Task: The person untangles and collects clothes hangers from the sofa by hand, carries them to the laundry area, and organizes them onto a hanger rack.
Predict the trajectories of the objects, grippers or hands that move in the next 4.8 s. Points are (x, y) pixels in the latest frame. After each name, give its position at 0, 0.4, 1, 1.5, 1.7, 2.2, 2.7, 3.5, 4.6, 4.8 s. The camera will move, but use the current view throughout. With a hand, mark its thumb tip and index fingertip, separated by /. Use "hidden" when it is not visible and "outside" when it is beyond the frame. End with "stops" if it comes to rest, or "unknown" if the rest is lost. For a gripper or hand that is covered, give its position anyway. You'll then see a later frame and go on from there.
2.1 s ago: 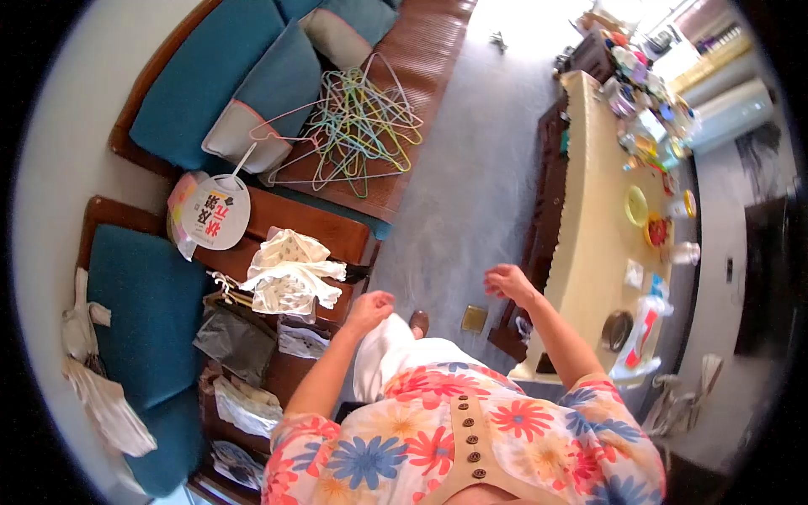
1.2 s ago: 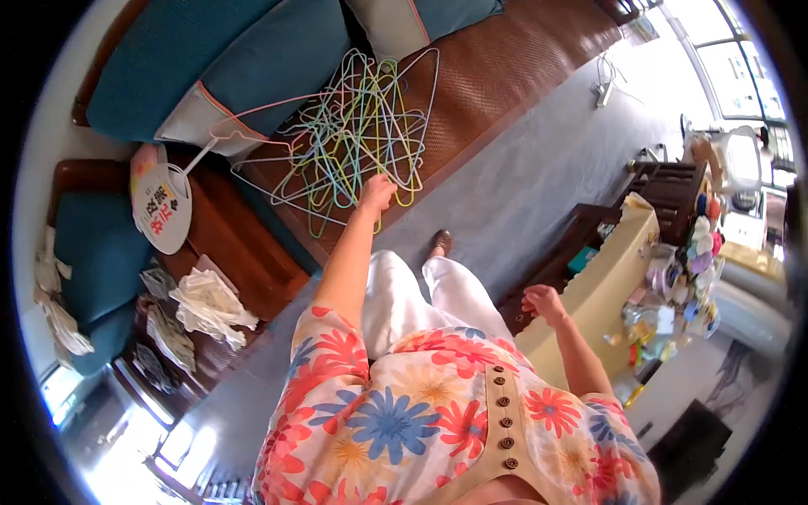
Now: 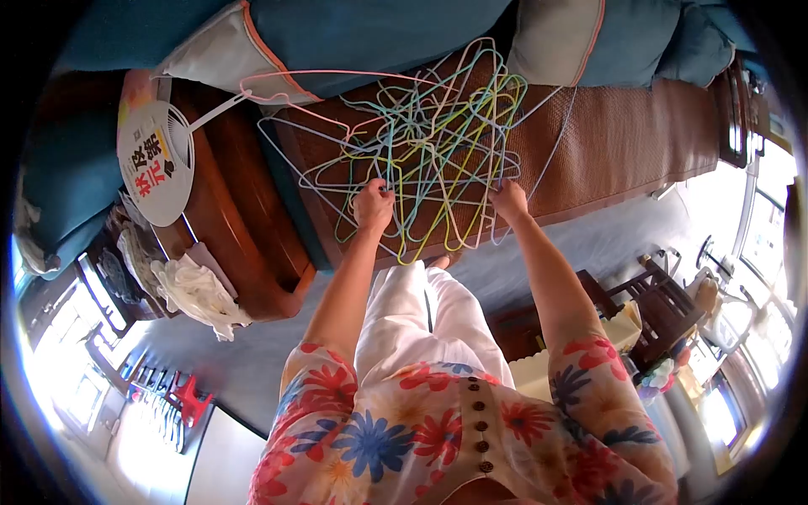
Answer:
lavender-blue hanger: (530, 158) (560, 170) (592, 188) (566, 181) (578, 187) (532, 176) (540, 185) (561, 193) hidden hidden
teal hanger: (423, 139) (440, 145) (523, 172) (573, 196) (582, 203) (538, 191) (540, 198) (563, 211) (523, 250) (525, 244)
white hanger: (473, 126) (473, 126) (473, 126) (473, 126) (467, 144) (524, 199) (535, 197) (557, 214) (520, 267) (522, 264)
light blue hanger: (316, 170) (316, 170) (316, 170) (316, 170) (316, 170) (316, 170) (327, 183) (294, 248) (507, 259) (510, 256)
left hand: (391, 192)/(384, 183) (421, 230)/(421, 228) (514, 247)/(512, 242) (479, 219)/(480, 223) (451, 192)/(443, 196) (529, 238)/(527, 245) (374, 187)/(374, 183) (343, 239)/(345, 233) (404, 197)/(397, 199) (402, 198)/(394, 199)
right hand: (492, 188)/(497, 188) (531, 194)/(527, 204) (611, 231)/(598, 227) (585, 219)/(574, 221) (593, 231)/(579, 231) (533, 225)/(523, 224) (557, 217)/(562, 239) (574, 240)/(569, 261) (524, 306)/(509, 310) (534, 302)/(520, 312)

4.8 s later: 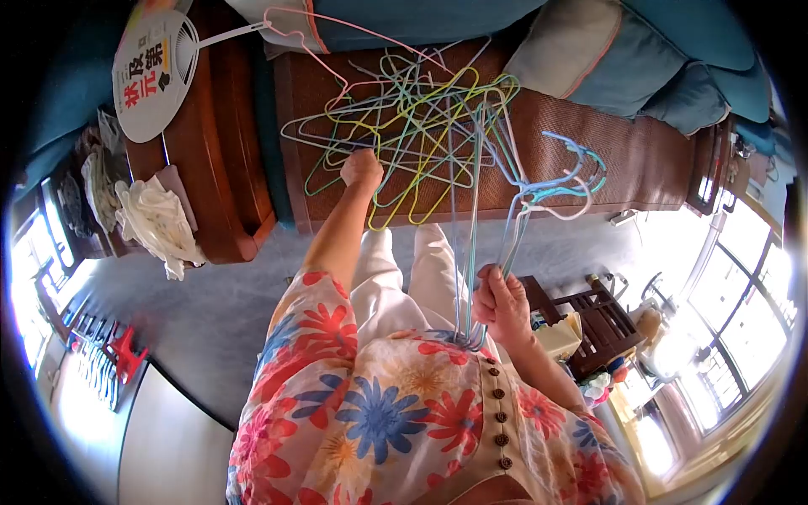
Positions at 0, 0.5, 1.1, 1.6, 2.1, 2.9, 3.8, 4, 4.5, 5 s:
teal hanger: (495, 215) (514, 191) (517, 185) hidden hidden hidden hidden hidden hidden hidden
white hanger: (495, 225) (519, 199) (520, 191) hidden hidden hidden hidden hidden hidden hidden
light blue hanger: (490, 208) (521, 183) (521, 176) hidden hidden hidden hidden hidden hidden hidden
lime green hanger: (412, 139) (411, 140) (405, 160) (493, 224) (522, 214) (491, 198) hidden hidden hidden hidden
mint green hanger: hidden (437, 136) (437, 136) (437, 136) (440, 146) (494, 196) hidden hidden hidden hidden
pale blue hanger: (385, 136) (385, 136) (385, 136) (385, 136) (385, 136) (388, 143) (521, 192) (516, 202) hidden hidden
bunch of blue and green hangers: hidden hidden hidden (506, 211) (538, 215) (507, 195) (520, 216) (518, 225) (525, 232) (536, 218)
left hand: (377, 163)/(368, 162) (374, 178)/(373, 173) (410, 213)/(412, 210) (434, 199)/(427, 199) (416, 175)/(415, 171) (379, 148)/(377, 132) (502, 257)/(502, 239) (507, 267)/(499, 243) (381, 144)/(376, 147) (386, 136)/(394, 142)
right hand: (496, 270)/(482, 278) (499, 234)/(491, 236) (503, 231)/(493, 227) (506, 257)/(495, 256) (533, 247)/(522, 251) (510, 215)/(498, 214) (519, 242)/(511, 238) (515, 249)/(503, 240) (535, 264)/(524, 270) (544, 265)/(534, 277)

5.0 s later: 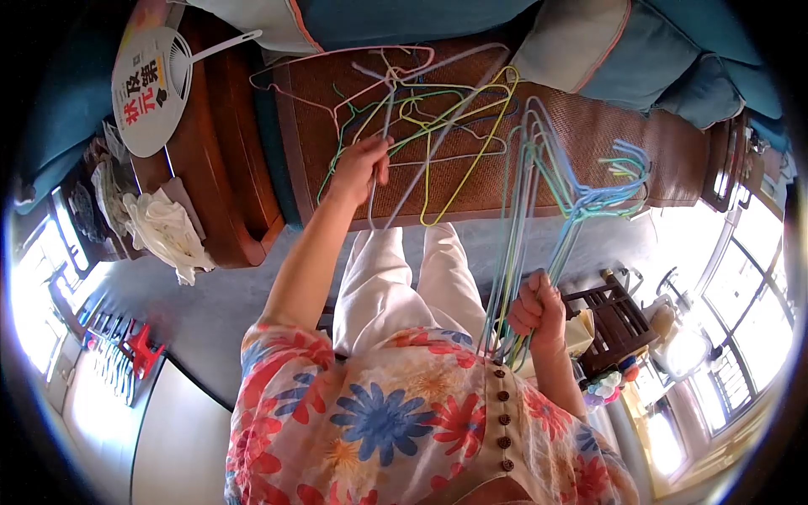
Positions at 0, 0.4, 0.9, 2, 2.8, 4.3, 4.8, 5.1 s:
pink wire hanger: (336, 78) (336, 78) (336, 78) (350, 77) (320, 103) (271, 146) (296, 137) (297, 129)
pale green hanger: (414, 124) (414, 124) (414, 124) (414, 124) (414, 124) (482, 132) (515, 158) (510, 178)
dark green wire hanger: (376, 136) (376, 136) (376, 136) (376, 136) (376, 136) (376, 136) (395, 126) (390, 127)
lavender hanger: (417, 120) (529, 199) (521, 246) hidden hidden hidden hidden hidden
bunch of blue and green hangers: (540, 227) (564, 227) (529, 239) (620, 218) (584, 155) (576, 151) stops
left hand: (385, 141)/(394, 147) (524, 271)/(526, 267) (504, 290)/(492, 292) (323, 115)/(327, 100) (290, 128)/(294, 127) (307, 166)/(301, 160) (365, 160)/(358, 160) (361, 163)/(358, 156)
right hand: (547, 276)/(536, 288) (558, 256)/(545, 250) (541, 269)/(528, 266) (607, 212)/(602, 219) (557, 170)/(567, 172) (498, 160)/(486, 175) (528, 193)/(515, 207) (526, 198)/(514, 212)

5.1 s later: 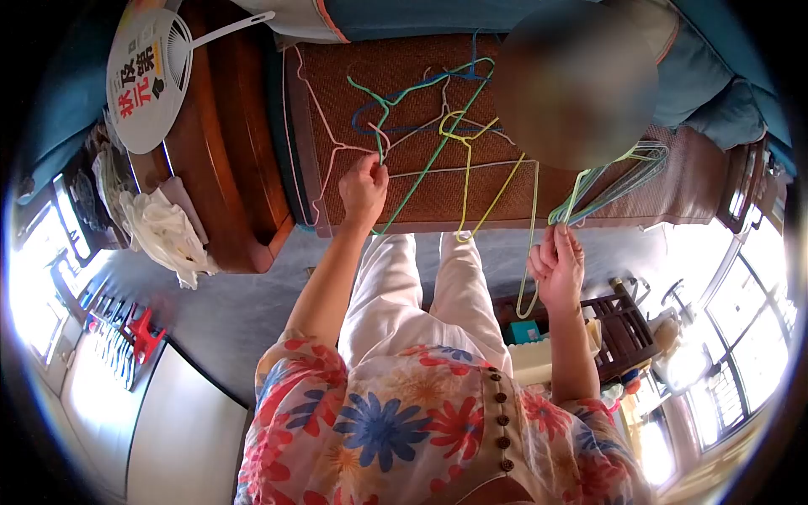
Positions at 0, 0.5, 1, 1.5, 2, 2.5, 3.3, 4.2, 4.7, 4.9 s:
pink wire hanger: (316, 136) (323, 128) (320, 206) (300, 212) (360, 249) (326, 172) (315, 203) (344, 204) (341, 192) (333, 202)
pale green hanger: (550, 202) (532, 197) (495, 171) (544, 196) (574, 174) (571, 181) (621, 208) (589, 209) (557, 227) (578, 229)
dark green wire hanger: (417, 129) (409, 132) (447, 155) (437, 159) (362, 38) (404, 113) (468, 113) (396, 61) stops
grey-white wire hanger: (448, 141) (448, 141) (448, 141) (448, 141) (448, 141) (448, 141) (448, 141) (448, 141) (448, 141) (446, 159)
left hand: (383, 167)/(379, 159) (363, 137)/(363, 135) (398, 171)/(396, 171) (354, 196)/(363, 199) (406, 161)/(409, 167) (384, 164)/(381, 165) (373, 159)/(373, 161) (400, 164)/(393, 156) (391, 157)/(387, 157) (385, 177)/(378, 172)
right hand: (565, 225)/(552, 240) (543, 228)/(531, 243) (485, 187)/(477, 191) (539, 211)/(530, 213) (559, 228)/(551, 226) (559, 229)/(546, 228) (595, 246)/(580, 243) (573, 241)/(559, 243) (549, 263)/(536, 266) (561, 261)/(546, 264)

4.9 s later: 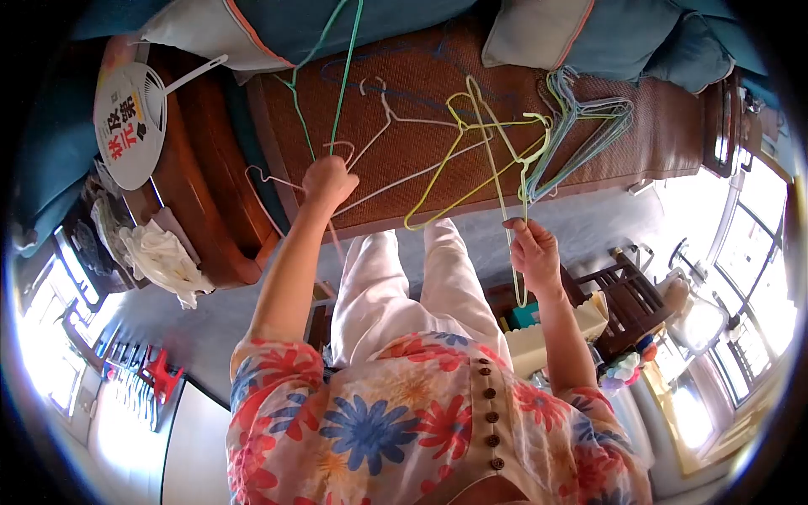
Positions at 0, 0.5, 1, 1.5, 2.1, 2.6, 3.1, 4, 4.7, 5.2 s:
pink wire hanger: (303, 208) (263, 274) (348, 276) (334, 272) (346, 221) (370, 170) (423, 241) (517, 223) (567, 230) (562, 225)
pale green hanger: (508, 179) (534, 153) (638, 154) (641, 174) (612, 203) (548, 266) (604, 247) (537, 227) (569, 224) (565, 218)
grey-white wire hanger: (398, 151) (378, 197) (451, 174) (337, 72) (522, 240) (520, 285) (586, 235) (526, 224) (566, 219) (562, 213)
dark blue wire hanger: (423, 82) (423, 82) (423, 82) (432, 118) (531, 141) (531, 141) (531, 141) (531, 141) (531, 141) (491, 125)
left hand: (345, 179)/(339, 175) (326, 220)/(324, 211) (391, 208)/(394, 202) (357, 171)/(368, 169) (434, 187)/(445, 175) (458, 196)/(485, 192) (489, 125)/(491, 116) (554, 197)/(558, 179) (454, 143)/(449, 148) (445, 146)/(439, 148)
right hand: (519, 223)/(505, 229) (550, 203)/(536, 208) (646, 204)/(630, 202) (648, 225)/(634, 223) (632, 238)/(612, 236) (579, 286)/(555, 292) (606, 289)/(590, 311) (534, 240)/(512, 253) (566, 256)/(553, 269) (567, 253)/(553, 266)

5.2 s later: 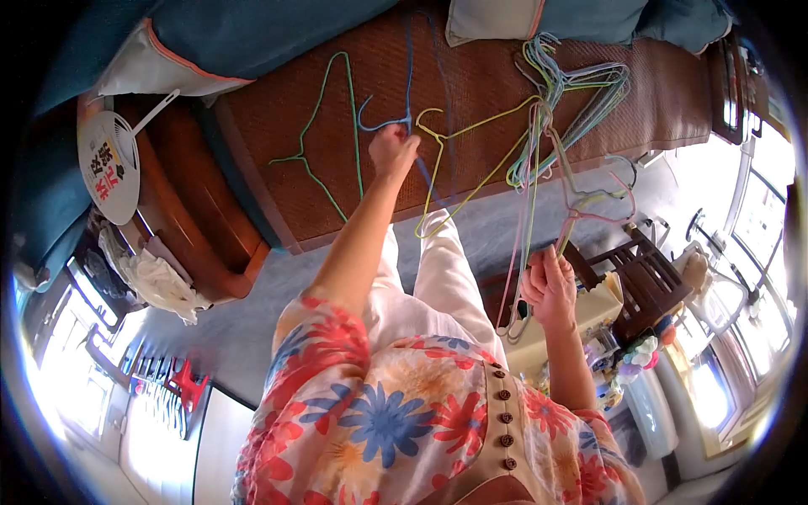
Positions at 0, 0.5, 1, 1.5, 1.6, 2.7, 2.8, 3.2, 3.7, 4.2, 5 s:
pink wire hanger: (545, 217) (525, 208) (547, 194) (451, 217) (444, 224) (474, 141) (472, 140) (488, 141) (497, 154) (479, 157) (446, 155)
pale green hanger: (548, 208) (530, 202) (551, 185) (460, 213) (452, 219) hidden hidden hidden hidden hidden hidden
dark green wire hanger: (328, 141) (329, 143) (245, 145) (398, 259) (407, 264) (455, 143) (456, 145) (468, 145) (478, 153) (460, 151) (444, 150)
grey-white wire hanger: (545, 202) (527, 194) (551, 179) hidden hidden hidden hidden hidden hidden hidden hidden
dark blue wire hanger: (424, 116) (336, 136) (336, 136) (336, 136) (336, 136) (427, 109) (424, 121) (458, 109) (464, 172) (457, 176) (436, 150)
yellow wire hanger: (465, 154) (465, 154) (465, 154) (465, 154) (465, 154) (465, 154) (465, 154) (465, 154) (434, 140) (418, 161) (469, 129)
left hand: (415, 138)/(410, 140) (309, 177)/(304, 175) (245, 196)/(242, 182) (408, 219)/(427, 216) (421, 216)/(439, 212) (429, 169)/(425, 172) (447, 183)/(446, 186) (434, 176)/(439, 183) (415, 168)/(413, 168) (442, 173)/(461, 164) (451, 196)/(456, 197)
right hand: (553, 249)/(536, 265) (534, 242)/(518, 260) (548, 237)/(528, 254) (477, 270)/(456, 279) (476, 279)/(453, 291) (456, 157)/(444, 149) (456, 159)/(444, 149) (476, 164)/(463, 163) (494, 169)/(481, 154) (469, 173)/(457, 160) (529, 129)/(542, 129)

